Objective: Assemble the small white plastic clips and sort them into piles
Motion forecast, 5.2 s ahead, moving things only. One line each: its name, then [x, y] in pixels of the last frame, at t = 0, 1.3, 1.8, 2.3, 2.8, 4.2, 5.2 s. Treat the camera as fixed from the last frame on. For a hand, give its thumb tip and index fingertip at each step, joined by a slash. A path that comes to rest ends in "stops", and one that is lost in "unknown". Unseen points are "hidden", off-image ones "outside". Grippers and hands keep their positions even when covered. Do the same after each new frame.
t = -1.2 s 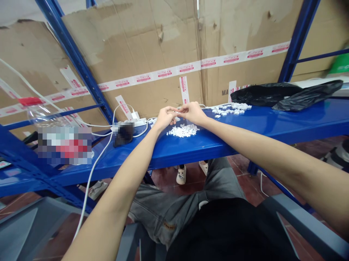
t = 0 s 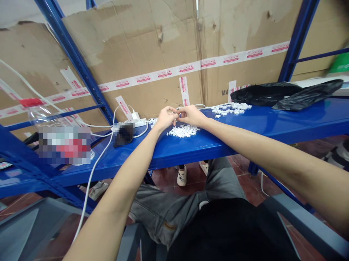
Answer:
left hand: [178, 117]/[176, 112] [168, 115]/[167, 115] [162, 118]/[164, 116] [163, 118]/[164, 118] [162, 117]/[164, 116] [165, 118]/[167, 116] [192, 124]/[184, 125]
right hand: [178, 120]/[176, 118] [190, 118]/[193, 114] [188, 119]/[199, 114] [192, 115]/[204, 113] [192, 115]/[205, 112] [197, 117]/[201, 113] [195, 118]/[198, 113]

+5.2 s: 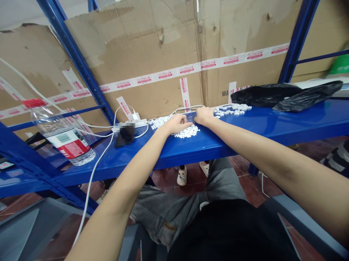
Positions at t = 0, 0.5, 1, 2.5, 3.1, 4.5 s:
left hand: [192, 124]/[185, 125] [191, 123]/[182, 124] [190, 121]/[182, 122] [185, 117]/[183, 117] stops
right hand: [196, 118]/[198, 114] [190, 122]/[191, 116] [189, 121]/[189, 122] [186, 119]/[185, 119] stops

